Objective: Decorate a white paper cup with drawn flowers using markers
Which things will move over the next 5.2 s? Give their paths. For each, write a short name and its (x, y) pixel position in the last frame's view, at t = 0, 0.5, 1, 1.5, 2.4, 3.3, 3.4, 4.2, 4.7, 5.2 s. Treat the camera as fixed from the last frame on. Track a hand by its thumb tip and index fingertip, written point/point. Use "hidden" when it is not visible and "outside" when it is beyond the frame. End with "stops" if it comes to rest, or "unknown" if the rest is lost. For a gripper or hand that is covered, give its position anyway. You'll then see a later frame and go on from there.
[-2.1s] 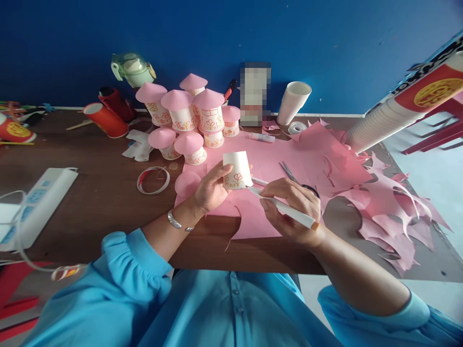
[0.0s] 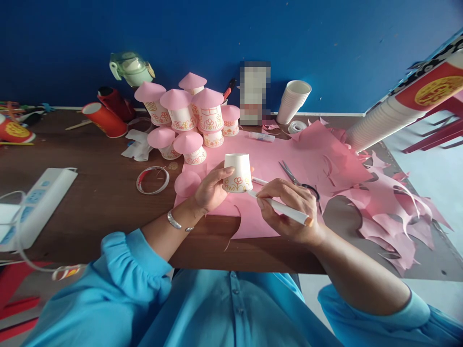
white marker with orange end: (281, 207) (281, 206) (281, 205) (283, 207) (280, 210) (292, 206) (290, 205) (286, 207) (281, 207) (280, 206)

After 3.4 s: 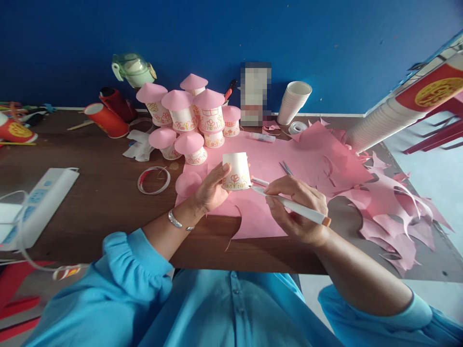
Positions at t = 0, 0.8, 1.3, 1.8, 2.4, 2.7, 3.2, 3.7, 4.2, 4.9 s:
white marker with orange end: (292, 205) (287, 207) (282, 207) (281, 206) (281, 206) (282, 206) (282, 205) (282, 205) (283, 205) (281, 208)
left hand: (233, 164)/(244, 157) (236, 169)/(247, 157) (235, 170)/(249, 160) stops

